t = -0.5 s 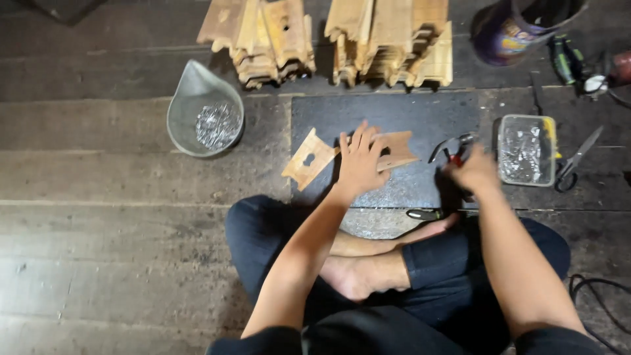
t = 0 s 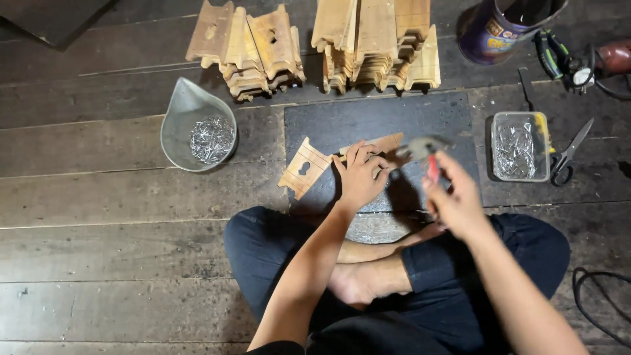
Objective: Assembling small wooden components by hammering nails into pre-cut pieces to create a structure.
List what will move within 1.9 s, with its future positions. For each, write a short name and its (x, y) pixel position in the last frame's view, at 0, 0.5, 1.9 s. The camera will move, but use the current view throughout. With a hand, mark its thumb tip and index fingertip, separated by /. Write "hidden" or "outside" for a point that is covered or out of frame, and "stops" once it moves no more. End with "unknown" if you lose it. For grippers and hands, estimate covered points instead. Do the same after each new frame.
claw hammer with red and black handle: (432, 168) (410, 180) (402, 187)
right hand: (427, 179)/(436, 154) (408, 189)/(414, 171) (406, 201)/(416, 185)

